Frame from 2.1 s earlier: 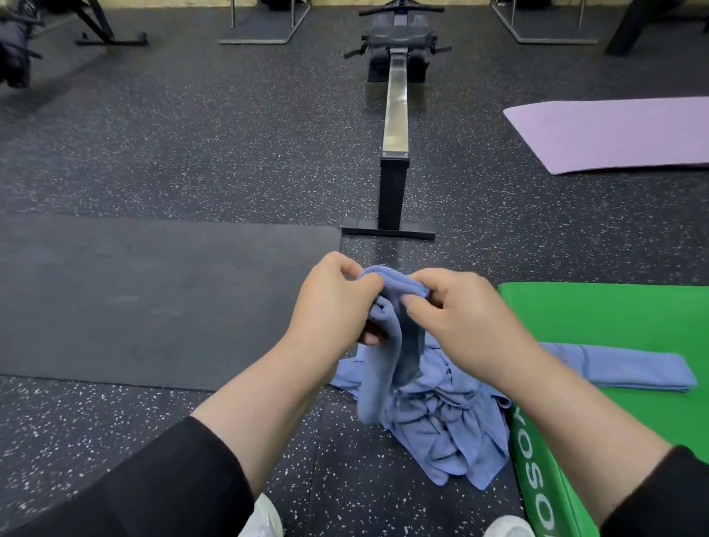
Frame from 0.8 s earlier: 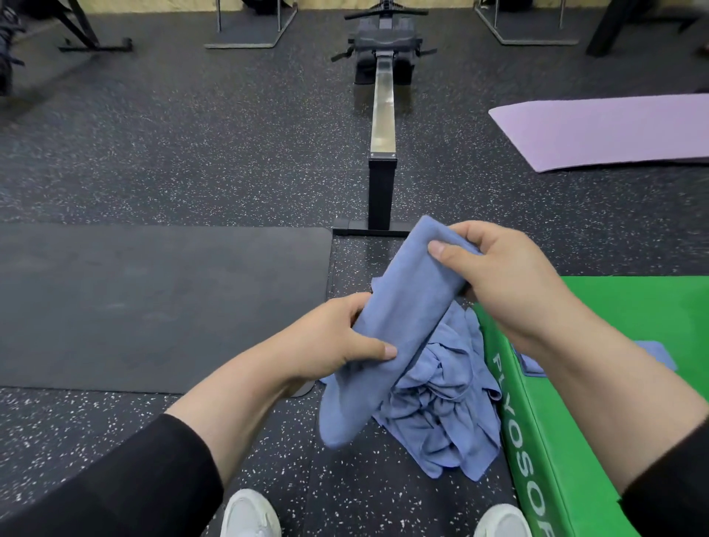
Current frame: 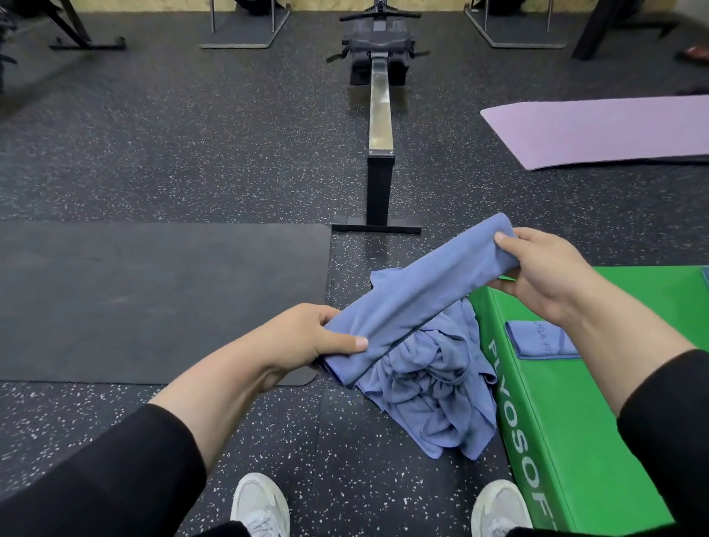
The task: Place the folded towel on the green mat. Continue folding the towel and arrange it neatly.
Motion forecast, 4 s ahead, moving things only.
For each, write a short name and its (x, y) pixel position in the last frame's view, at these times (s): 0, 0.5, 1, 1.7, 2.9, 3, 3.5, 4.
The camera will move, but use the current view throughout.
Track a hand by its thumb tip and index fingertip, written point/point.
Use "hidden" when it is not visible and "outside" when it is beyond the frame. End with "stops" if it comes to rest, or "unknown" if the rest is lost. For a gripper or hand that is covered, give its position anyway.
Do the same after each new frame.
blue towel: (419, 297) (416, 283) (437, 279) (590, 327) (605, 334) stops
blue towel: hidden hidden hidden hidden hidden hidden (410, 340) (430, 314)
left hand: (370, 344)/(354, 344) (344, 298)/(335, 295) (354, 280)/(349, 264) (535, 322)/(519, 305) (459, 323)/(447, 321) (422, 316)/(412, 316) (375, 333)/(367, 340) (379, 288)/(380, 289)
right hand: (494, 237)/(482, 239) (501, 239)/(490, 242) (530, 256)/(521, 259) (671, 320)/(672, 322) (481, 311)/(478, 303) (450, 309)/(448, 304) (408, 333)/(412, 329) (425, 274)/(422, 279)

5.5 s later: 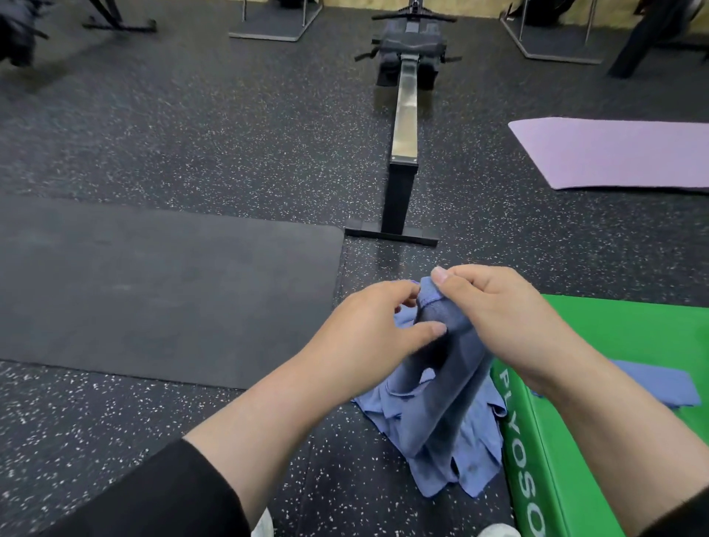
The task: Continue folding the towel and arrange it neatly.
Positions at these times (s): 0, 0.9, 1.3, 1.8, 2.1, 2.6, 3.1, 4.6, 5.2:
blue towel: (441, 376) (451, 371) (411, 361) (419, 373) (404, 345) (404, 359) (419, 360) (406, 350) (414, 362)
left hand: (437, 322)/(429, 308) (440, 297)/(447, 287) (359, 254)/(337, 278) (427, 313)/(409, 319) (355, 248)/(344, 267) (378, 268)/(361, 287) (384, 272)/(369, 285) (384, 282)/(381, 269) (424, 305)/(431, 272)
right hand: (430, 268)/(451, 309) (435, 294)/(429, 308) (437, 314)/(447, 325) (420, 309)/(419, 320) (433, 309)/(443, 323) (423, 315)/(434, 322) (424, 310)/(431, 319) (445, 287)/(489, 319) (428, 316)/(405, 305)

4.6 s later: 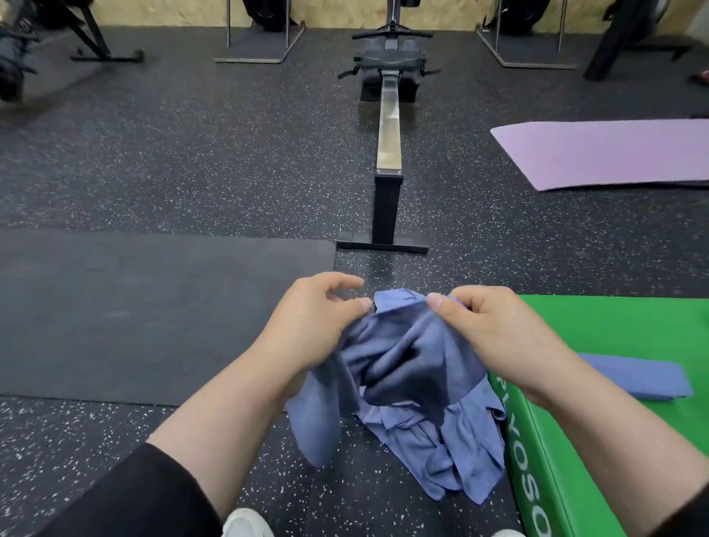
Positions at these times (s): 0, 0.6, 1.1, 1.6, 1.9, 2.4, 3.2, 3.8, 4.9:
blue towel: (393, 360) (402, 371) (393, 358) (402, 407) (419, 357) (408, 403) (431, 369) (438, 410) (417, 361)
left hand: (369, 295)/(366, 282) (408, 314)/(412, 282) (367, 290)/(374, 312) (420, 318)/(428, 316) (395, 313)/(408, 312) (414, 362)/(404, 344) (408, 337)/(421, 316) (411, 378)/(423, 355) (265, 311)/(274, 318)
right hand: (427, 296)/(470, 324) (412, 325)/(390, 316) (423, 312)/(424, 337) (416, 312)/(399, 325) (434, 318)/(420, 323) (449, 308)/(432, 319) (451, 301)/(424, 307) (473, 296)/(444, 297) (554, 298)/(532, 296)

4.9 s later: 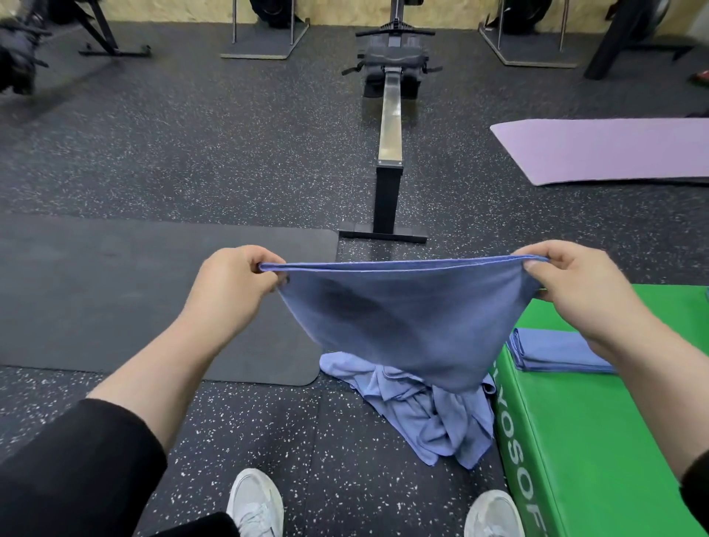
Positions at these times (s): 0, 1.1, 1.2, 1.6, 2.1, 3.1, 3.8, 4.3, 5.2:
blue towel: (410, 316) (342, 363) (340, 365) (408, 340) (389, 317) (397, 313) (398, 310) (410, 311) (394, 296)
left hand: (278, 273)/(286, 278) (405, 269)/(398, 283) (406, 273)/(390, 280) (390, 299)/(362, 312) (313, 317)/(314, 322) (340, 257)/(344, 274) (402, 268)/(402, 278) (396, 297)/(392, 229) (375, 261)/(355, 277)
right hand: (529, 263)/(510, 260) (392, 298)/(387, 280) (383, 298)/(390, 298) (414, 289)/(408, 284) (480, 249)/(463, 247) (461, 282)/(460, 296) (405, 273)/(394, 273) (425, 277)/(405, 280) (425, 264)/(421, 272)

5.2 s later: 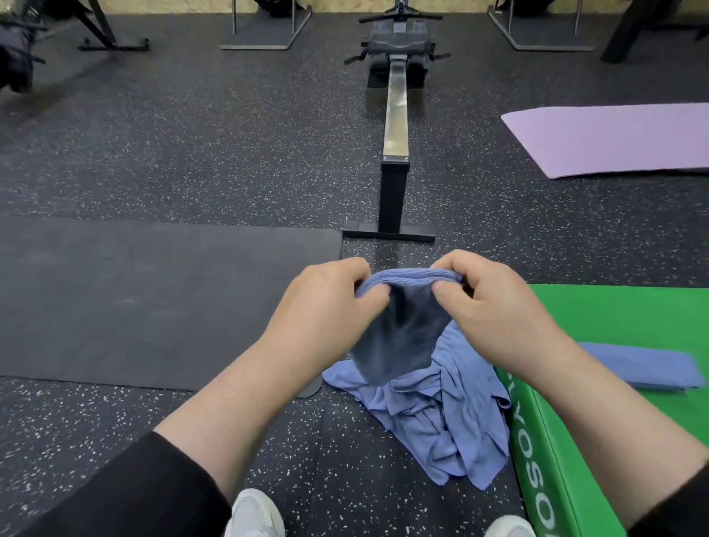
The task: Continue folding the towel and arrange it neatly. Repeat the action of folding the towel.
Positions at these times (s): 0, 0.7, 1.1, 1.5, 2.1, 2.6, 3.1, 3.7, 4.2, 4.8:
blue towel: (401, 323) (389, 319) (406, 323) (407, 340) (416, 371) (404, 372) outside outside (687, 413) (687, 413)
left hand: (379, 282)/(355, 300) (361, 282)/(375, 244) (410, 314)/(403, 291) (421, 351)/(419, 330) (346, 430)/(337, 407) (301, 395)/(298, 389) (462, 328)/(463, 322) (550, 367)/(539, 352) (552, 392)/(532, 369) (513, 403)/(491, 402)
right hand: (437, 285)/(432, 296) (387, 310)/(377, 303) (436, 281)/(411, 272) (429, 277)/(424, 273) (513, 254)/(504, 260) (530, 269)/(523, 273) outside outside outside (561, 377)/(559, 374)

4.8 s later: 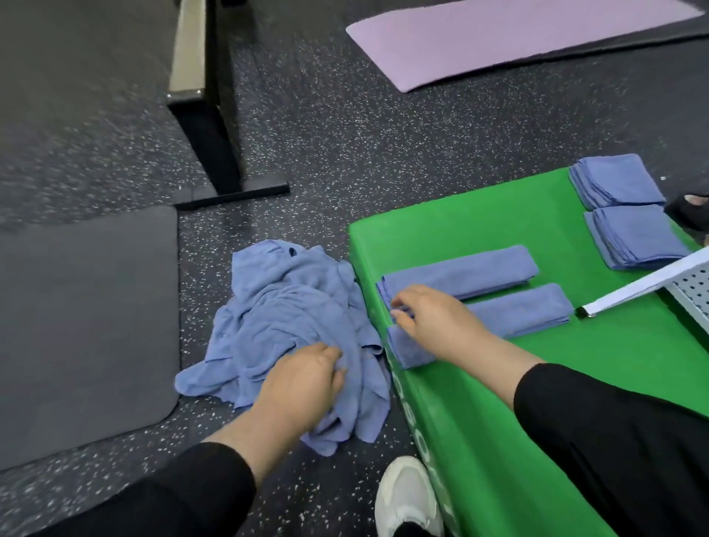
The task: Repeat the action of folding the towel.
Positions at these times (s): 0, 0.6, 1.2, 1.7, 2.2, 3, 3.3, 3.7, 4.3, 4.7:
blue towel: (290, 327) (273, 332) (198, 317) outside outside outside outside (25, 450) outside (31, 383)
left hand: (345, 364)/(332, 365) (195, 374)/(192, 378) (121, 303)/(138, 291) (13, 352)/(11, 344) outside outside outside outside (12, 350)/(2, 373) outside
right hand: (395, 313)/(397, 309) (293, 341)/(303, 334) (214, 233)/(211, 242) (6, 255)/outside (28, 252)/(26, 261) outside outside outside outside (38, 220)/(66, 262)

